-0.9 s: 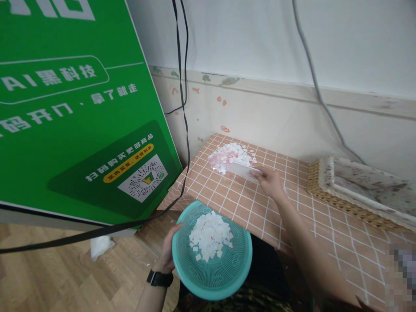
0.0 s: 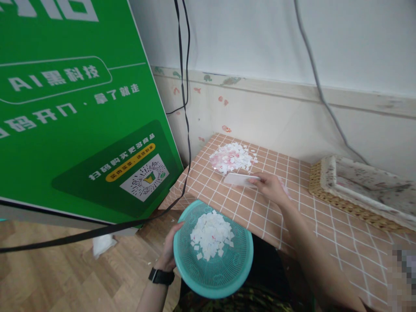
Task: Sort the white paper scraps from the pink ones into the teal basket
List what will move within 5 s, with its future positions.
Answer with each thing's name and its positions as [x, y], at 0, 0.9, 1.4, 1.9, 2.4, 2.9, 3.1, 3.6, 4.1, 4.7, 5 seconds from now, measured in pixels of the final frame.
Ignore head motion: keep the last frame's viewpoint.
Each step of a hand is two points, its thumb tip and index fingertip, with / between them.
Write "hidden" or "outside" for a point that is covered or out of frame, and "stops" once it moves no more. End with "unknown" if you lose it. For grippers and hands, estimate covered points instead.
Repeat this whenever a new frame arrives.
white card: [240, 180] [254, 187] [222, 194] [249, 191] [276, 185] [263, 174] [264, 170] [262, 164] [263, 166] [263, 166] [266, 172]
right hand: [251, 179]/[248, 180] [267, 195]/[263, 191] [232, 207]/[225, 196] [257, 195]/[253, 191] [285, 188]/[284, 184] [271, 174]/[269, 172] [272, 171]/[270, 169] [270, 165]/[267, 163] [273, 166]/[270, 165] [272, 166]/[269, 165] [275, 172]/[272, 170]

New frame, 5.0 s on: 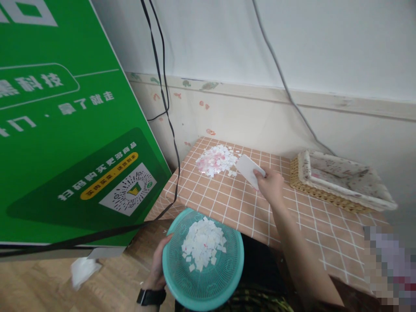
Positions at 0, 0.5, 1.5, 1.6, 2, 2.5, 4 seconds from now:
white card: [250, 172] [242, 181] [235, 192] [238, 192] [241, 200] [239, 202] [219, 215]
right hand: [257, 171]/[256, 169] [251, 180]/[248, 179] [245, 197]/[240, 194] [248, 197]/[244, 194] [251, 208]/[246, 203] [250, 209]/[246, 204] [236, 218]/[229, 213]

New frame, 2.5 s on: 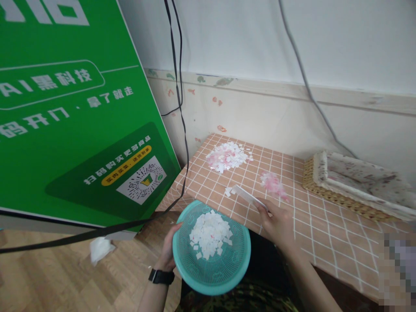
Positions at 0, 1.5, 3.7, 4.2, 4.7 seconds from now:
teal plastic basket: [211, 248] [212, 248] hidden [244, 256] [242, 255]
white card: [248, 198] [228, 209] [229, 169] [233, 164] [236, 165]
right hand: [260, 206]/[255, 201] [245, 213]/[238, 207] [236, 164]/[236, 166] [239, 160]/[239, 162] [243, 160]/[243, 162]

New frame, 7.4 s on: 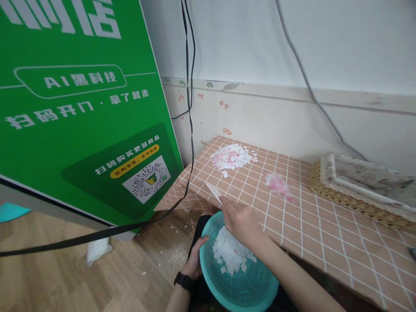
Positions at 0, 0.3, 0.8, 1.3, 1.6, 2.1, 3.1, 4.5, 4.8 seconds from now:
teal plastic basket: [239, 262] [238, 262] [238, 261] [236, 258] [236, 257] [236, 257] [233, 255] [213, 247] [215, 248]
white card: [215, 194] [236, 184] [275, 185] [297, 183] [274, 183] [239, 174] [240, 169] [254, 176] [254, 178]
left hand: [208, 236]/[215, 240] [208, 236]/[213, 239] [209, 236]/[216, 237] [209, 235]/[214, 236] [208, 234]/[214, 235] [207, 234]/[214, 236] [204, 235]/[209, 236] [182, 232]/[189, 227] [183, 232]/[189, 229]
right hand: [228, 207]/[220, 196] [242, 195]/[238, 188] [280, 188]/[279, 183] [304, 185]/[304, 182] [281, 183]/[281, 180] [248, 171]/[245, 170] [247, 167]/[246, 165] [260, 173]/[259, 172] [261, 175]/[259, 175]

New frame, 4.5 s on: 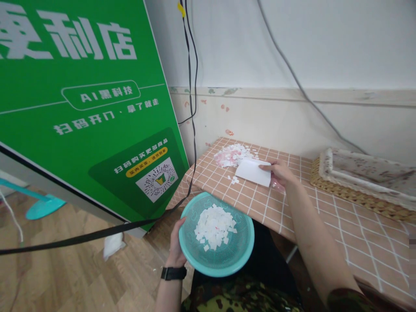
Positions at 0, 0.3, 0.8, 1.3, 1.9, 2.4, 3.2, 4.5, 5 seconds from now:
teal plastic basket: [216, 235] [218, 235] [219, 233] [220, 232] [220, 233] [222, 236] [223, 237] [235, 246] [236, 247]
white card: [254, 172] [254, 173] [241, 173] [228, 198] [248, 155] [248, 159] [254, 162] stops
left hand: [188, 220]/[194, 217] [189, 220]/[194, 219] [191, 219]/[197, 216] [191, 218]/[198, 215] [192, 220]/[199, 218] [196, 219]/[201, 219] [197, 220]/[202, 219] [207, 225]/[213, 226] [210, 226]/[213, 228]
right hand: [259, 168]/[258, 168] [260, 170]/[258, 171] [246, 172]/[245, 168] [236, 192]/[232, 188] [257, 159]/[255, 155] [256, 162]/[255, 157] [262, 160]/[261, 155] stops

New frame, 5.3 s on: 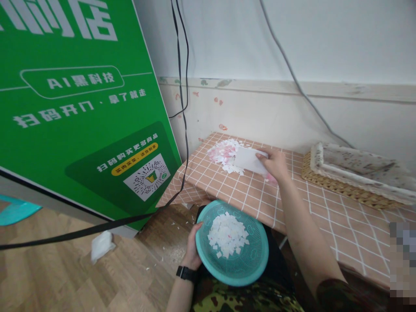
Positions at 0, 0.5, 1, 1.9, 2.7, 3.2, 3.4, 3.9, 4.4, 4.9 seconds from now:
white card: [251, 160] [250, 163] [245, 162] [255, 170] [256, 169] [250, 170] [254, 169] [261, 171] [257, 171] [254, 170]
right hand: [258, 154]/[256, 150] [258, 156]/[256, 152] [253, 157]/[250, 152] [261, 161]/[259, 157] [265, 164]/[264, 160] [260, 164]/[259, 160] [260, 163]/[261, 159] [268, 164]/[267, 161] [267, 165]/[266, 161] [262, 166]/[262, 162]

